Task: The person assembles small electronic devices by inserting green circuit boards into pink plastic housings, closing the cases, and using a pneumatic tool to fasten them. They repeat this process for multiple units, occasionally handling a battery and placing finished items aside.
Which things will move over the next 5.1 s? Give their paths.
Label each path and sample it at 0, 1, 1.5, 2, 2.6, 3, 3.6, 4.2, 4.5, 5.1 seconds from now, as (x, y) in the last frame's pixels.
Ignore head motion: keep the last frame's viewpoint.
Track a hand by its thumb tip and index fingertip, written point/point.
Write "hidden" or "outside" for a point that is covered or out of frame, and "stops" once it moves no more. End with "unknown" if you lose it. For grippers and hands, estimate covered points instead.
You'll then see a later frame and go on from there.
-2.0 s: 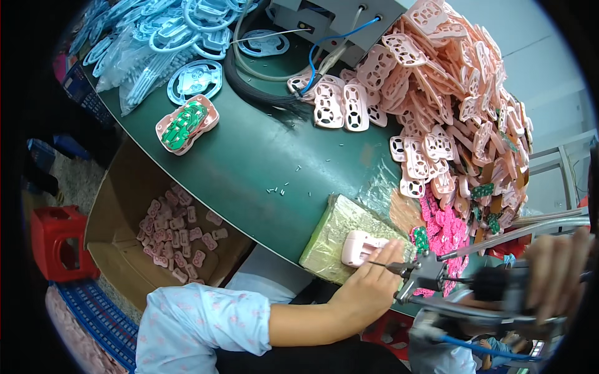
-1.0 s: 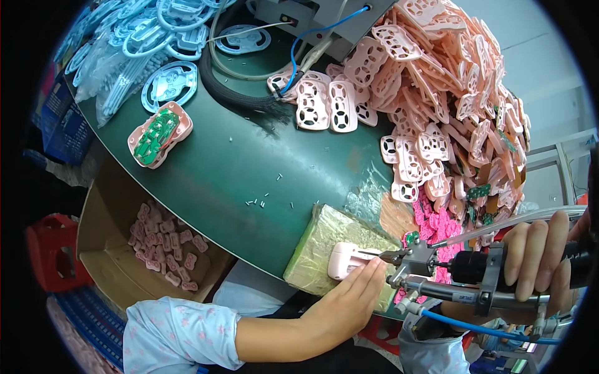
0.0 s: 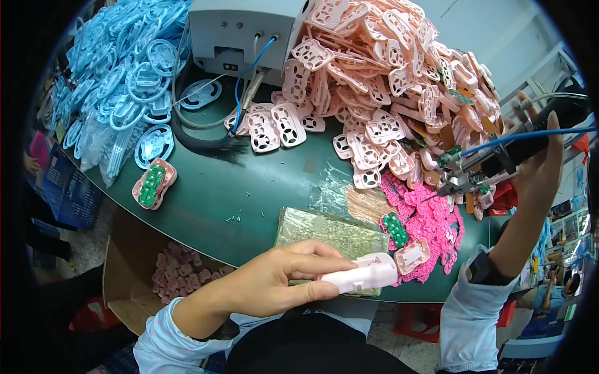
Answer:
black pneumatic screwdriver: (513, 152) (510, 128) stops
pink plastic back housing: hidden hidden (481, 194) (426, 283) (371, 276) (364, 251) (371, 254) (337, 239) (330, 259) (336, 265)
green and brown circuit board: hidden hidden hidden (432, 319) hidden hidden hidden (388, 246) (380, 248) (350, 255)
left hand: (334, 295)/(350, 269) (242, 310)/(248, 283) (266, 311)/(273, 285) (393, 299)/(396, 247) (358, 287)/(360, 265) (359, 270)/(354, 255) (359, 267)/(358, 245) (331, 246)/(320, 215) (323, 250)/(327, 238) (334, 257)/(353, 225)
right hand: (554, 128)/(550, 107) (444, 202)/(451, 198) (479, 203)/(480, 200) (436, 290)/(431, 265) (400, 253)/(386, 231) (375, 259)/(366, 231) (369, 258)/(361, 236) (399, 250)/(405, 218) (395, 255)/(397, 230) (357, 241)/(348, 234)

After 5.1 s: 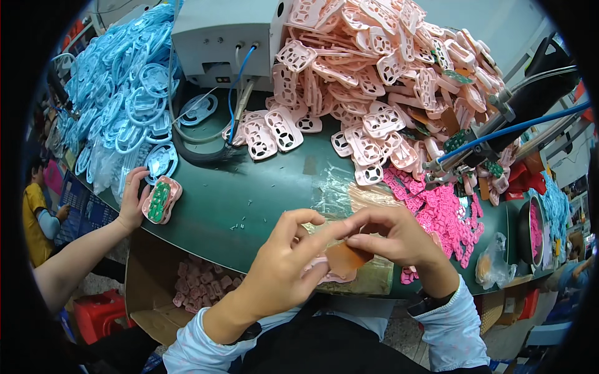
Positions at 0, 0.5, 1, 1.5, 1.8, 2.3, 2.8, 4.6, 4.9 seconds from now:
pink plastic back housing: (329, 268) (330, 266) (314, 273) (317, 283) (316, 274) (315, 273) (335, 275) (343, 276) (341, 278)
green and brown circuit board: (347, 257) (331, 259) (312, 254) (321, 267) (322, 278) (323, 300) (335, 302) (343, 270) (343, 263)
left hand: (328, 260)/(343, 227) (324, 266)/(329, 245) (295, 252)/(294, 244) (305, 273)/(303, 256) (293, 288)/(295, 275) (298, 289)/(302, 287) (315, 304)/(321, 294) (335, 277)/(341, 260) (333, 274)/(334, 255)
right hand: (353, 242)/(344, 235) (351, 256)/(344, 242) (337, 272)/(338, 250) (343, 288)/(341, 281) (343, 288)/(342, 279) (329, 287)/(334, 278) (353, 287)/(352, 278) (362, 288)/(372, 261) (360, 288)/(364, 279)

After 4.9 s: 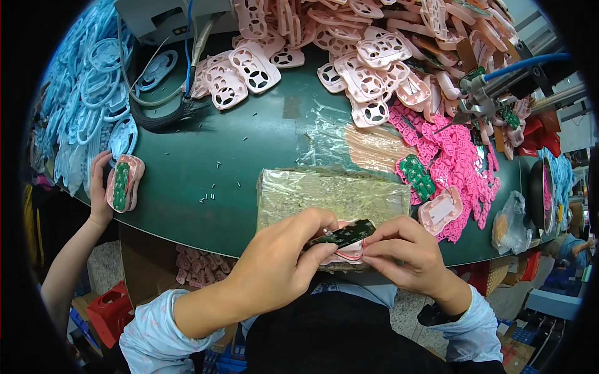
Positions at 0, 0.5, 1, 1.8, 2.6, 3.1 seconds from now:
pink plastic back housing: (343, 251) (340, 247) (338, 242) (338, 246) (331, 251) (333, 250)
green and brown circuit board: (343, 235) (333, 230) (339, 287) (366, 277) (332, 249) (333, 248)
left hand: (331, 250)/(331, 225) (320, 246)/(317, 224) (316, 274)/(331, 269) (329, 280)/(345, 266) (330, 279)/(326, 221) (326, 282)/(328, 254)
right hand: (366, 261)/(371, 252) (362, 262)/(364, 253) (366, 260)/(366, 254) (366, 256)/(370, 247) (367, 264)/(356, 244) (373, 266)/(356, 248)

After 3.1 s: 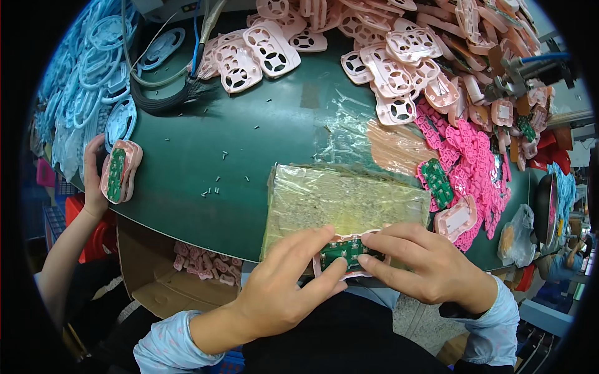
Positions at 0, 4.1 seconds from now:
black pneumatic screwdriver: (552, 70) (505, 338)
green and brown circuit board: (348, 253) (360, 250)
left hand: (336, 288)/(344, 261) (352, 280)/(357, 262)

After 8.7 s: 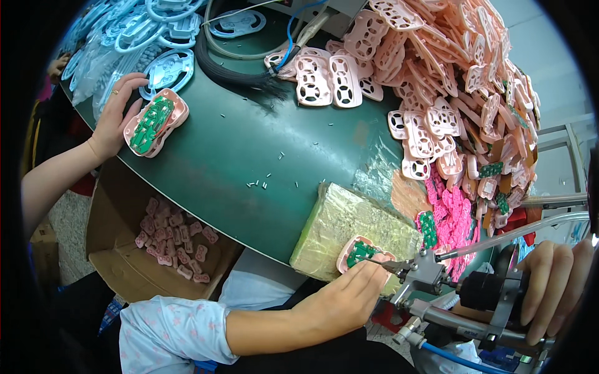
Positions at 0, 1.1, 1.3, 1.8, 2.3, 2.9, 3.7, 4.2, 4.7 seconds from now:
green and brown circuit board: (361, 254) (367, 267) stops
pink perforated front cover: (416, 165) (444, 152) (425, 160) (377, 166) (369, 158) (467, 285) (448, 286) (457, 341) (455, 307)
bright pink button pad: hidden hidden hidden (425, 175) (432, 180) (404, 268) (393, 266) (382, 306) (389, 266)
left hand: (358, 305)/(366, 287) (409, 166)/(409, 160) (380, 171)/(381, 164) (357, 172)/(339, 149) (350, 158)/(341, 147) (399, 258)/(403, 240) (379, 273)/(393, 228) (389, 313)/(396, 248) (362, 265)/(368, 255)

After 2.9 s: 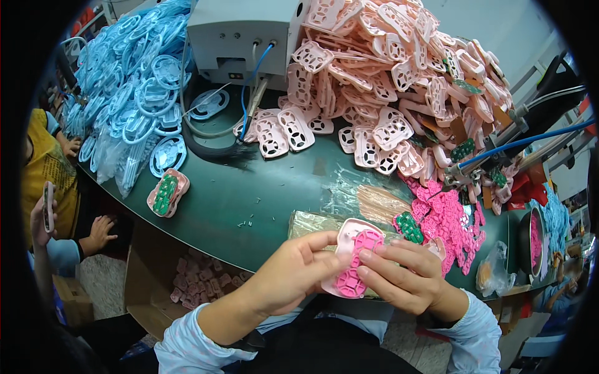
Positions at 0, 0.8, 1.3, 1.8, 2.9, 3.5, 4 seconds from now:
pink perforated front cover: (353, 257) (342, 261) (322, 297) (328, 272) (345, 268) (367, 252) (361, 257)
bright pink button pad: (358, 264) (351, 265) (340, 297) (340, 264) (362, 241) (373, 230) (366, 235)
left hand: (345, 255)/(356, 242) (340, 272)/(345, 234) (337, 300)/(352, 250) (312, 265)/(324, 259) (326, 252)/(338, 238) (197, 238)/(210, 229) (185, 246)/(196, 237)
right hand: (373, 283)/(367, 269) (356, 257)/(358, 249) (368, 294)/(358, 286) (369, 265)/(366, 251) (392, 236)/(397, 238) (397, 231)/(391, 224) (388, 238)/(385, 233)

